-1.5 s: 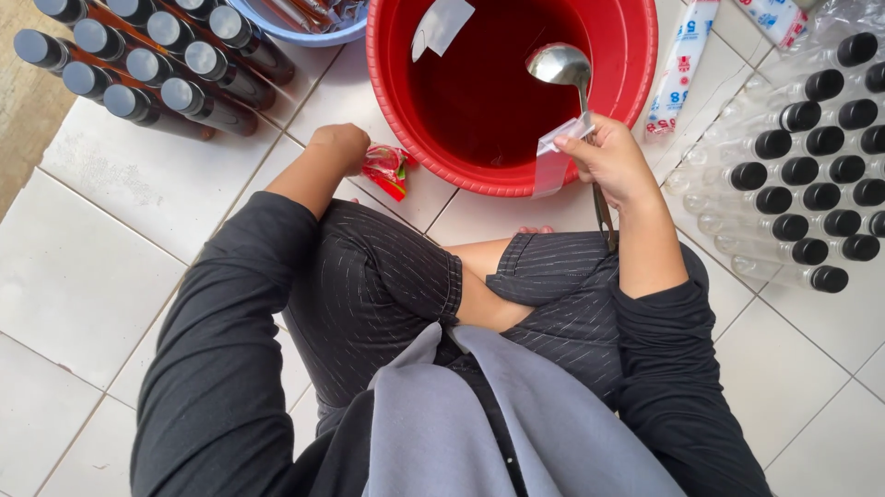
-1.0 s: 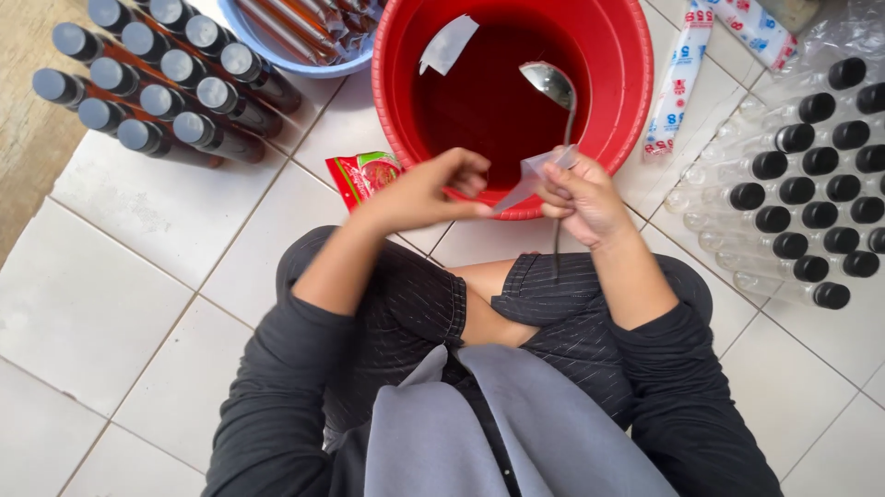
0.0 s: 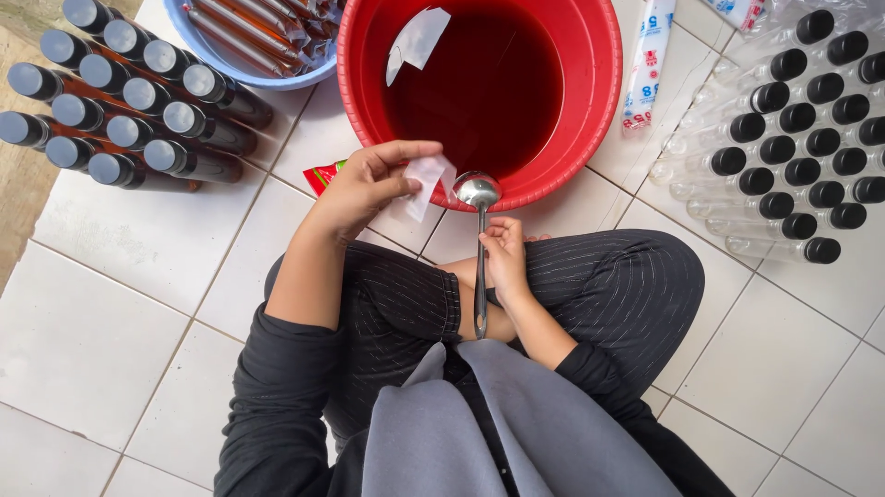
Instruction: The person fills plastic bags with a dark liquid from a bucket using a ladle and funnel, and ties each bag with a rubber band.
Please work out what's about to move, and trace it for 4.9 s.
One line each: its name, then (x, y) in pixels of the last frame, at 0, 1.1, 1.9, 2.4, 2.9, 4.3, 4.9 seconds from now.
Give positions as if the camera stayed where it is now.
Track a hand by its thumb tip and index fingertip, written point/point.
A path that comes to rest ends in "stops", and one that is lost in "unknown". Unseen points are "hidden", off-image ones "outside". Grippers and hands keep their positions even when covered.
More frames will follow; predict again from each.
metal ladle: (481, 232) (481, 234) (481, 234) (481, 234) (481, 234) (481, 234) (483, 171)
green plastic funnel: hidden outside outside outside (559, 16) (429, 26) outside
narrow clear plastic bag: (427, 182) (361, 162) (330, 80) (368, 75) (478, 94) (429, 151) (382, 100)
left hand: (425, 185)/(441, 146) (321, 78)/(343, 64) (328, 69)/(331, 59) (366, 70)/(352, 74) (478, 93)/(479, 108) (418, 86)/(429, 62) (340, 55)/(323, 18)
right hand: (482, 233)/(494, 219) (370, 183)/(375, 173) outside (464, 10)/outside (578, 72)/(615, 48) (524, 154)/(518, 132) (479, 165)/(498, 188)

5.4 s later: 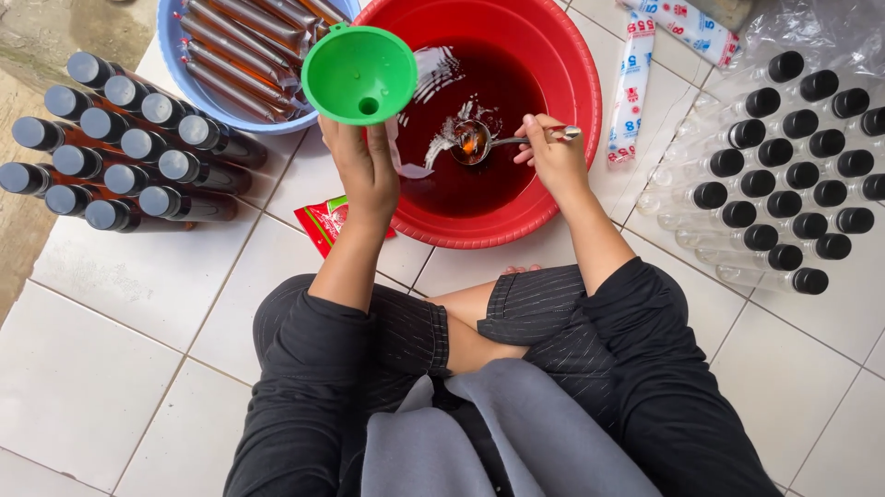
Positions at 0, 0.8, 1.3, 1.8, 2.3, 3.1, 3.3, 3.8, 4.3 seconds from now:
metal ladle: (506, 141) (600, 98) (514, 130) (557, 93) (510, 148) (626, 115) (589, 132) (558, 106) (518, 113)
green plastic funnel: (359, 76) (460, 112) (434, 101) (407, 85) (398, 82) (446, 107) (457, 119) (448, 111) (429, 93)
narrow clear plastic bag: (396, 145) (418, 161) (430, 169) (412, 150) (410, 148) hidden hidden hidden hidden
left hand: (369, 122)/(370, 97) (443, 145)/(439, 138) (430, 133)/(433, 106) (405, 124)/(401, 89) (397, 120)/(389, 87) (433, 145)/(431, 130) (443, 150)/(445, 137) (435, 143)/(435, 121) (419, 131)/(422, 112)
right hand: (530, 117)/(518, 136) (704, 79)/(664, 96) (561, 176)/(545, 174) (601, 97)/(591, 99) (531, 133)/(526, 138) (720, 133)/(724, 138) (669, 155)/(673, 158) (633, 179)/(627, 177) (546, 115)/(536, 115)

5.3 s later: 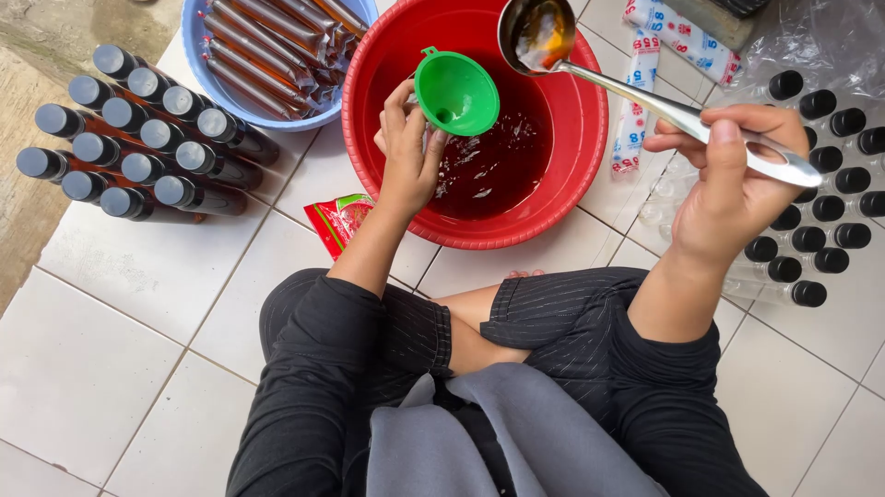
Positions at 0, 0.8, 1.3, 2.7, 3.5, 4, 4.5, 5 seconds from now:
metal ladle: (629, 92) (574, 103) (529, 132) (586, 124) (536, 121) (513, 174) (642, 133) (584, 126)
green plastic funnel: (456, 92) (461, 100) (450, 89) (467, 116) (455, 90) (448, 88) (453, 93) (462, 116)
right hand: (728, 121)/(716, 122) (642, 188)/(637, 186) (550, 132)/(538, 129) (684, 174)/(678, 169) (565, 128)/(553, 124) (557, 152)/(548, 151) (770, 142)/(758, 147) (700, 176)/(699, 174)

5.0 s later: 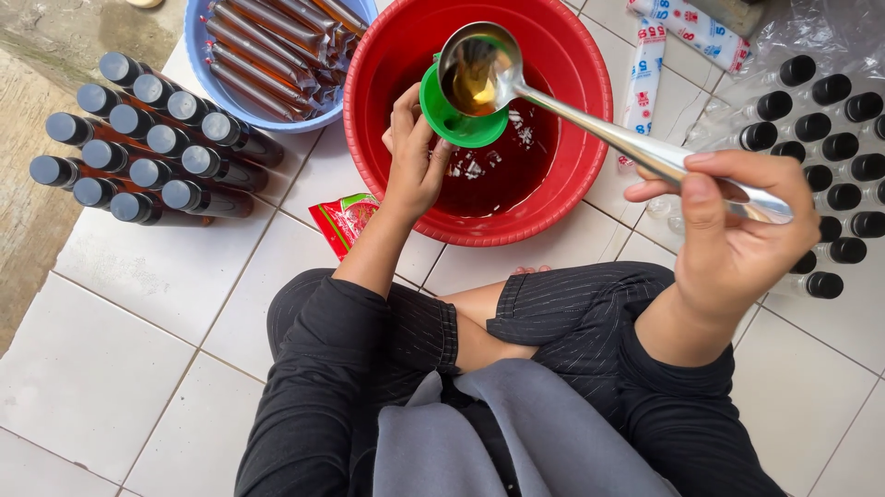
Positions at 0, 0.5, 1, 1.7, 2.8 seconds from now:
metal ladle: (581, 120) (579, 112) (571, 104) (496, 214) (483, 269)
green plastic funnel: (460, 113) (454, 112) (450, 103) (413, 63) (480, 120)
narrow clear plastic bag: hidden hidden hidden (414, 146) (438, 191)
left hand: (452, 135)/(448, 95) (446, 133)/(446, 100) (441, 130)/(442, 96) (406, 114)/(415, 111) (456, 160)/(456, 144)
right hand: (699, 169)/(699, 166) (708, 159)/(706, 157) (685, 178)/(691, 171) (540, 304)/(524, 288) (507, 329)/(512, 325)

